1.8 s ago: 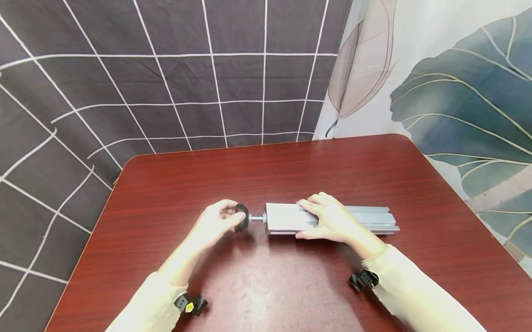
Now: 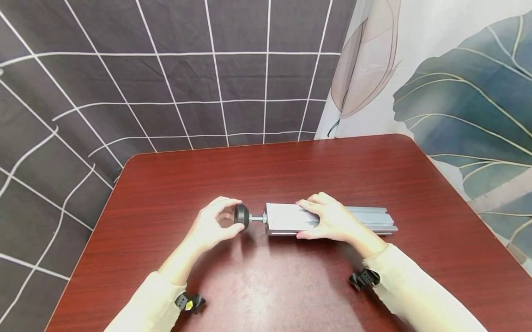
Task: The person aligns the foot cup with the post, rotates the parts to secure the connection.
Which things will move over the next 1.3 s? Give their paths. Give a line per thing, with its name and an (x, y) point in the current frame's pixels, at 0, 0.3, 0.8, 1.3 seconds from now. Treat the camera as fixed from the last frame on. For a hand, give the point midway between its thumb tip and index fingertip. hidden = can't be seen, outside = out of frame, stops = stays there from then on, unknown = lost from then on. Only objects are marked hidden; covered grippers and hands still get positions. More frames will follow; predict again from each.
black foot cup with threaded stem: (245, 218) (245, 220) (242, 220) (236, 223)
silver aluminum profile post: (329, 220) (329, 220) (326, 220) (317, 219)
left hand: (245, 216) (244, 221) (242, 222) (236, 225)
right hand: (301, 220) (301, 221) (297, 222) (288, 223)

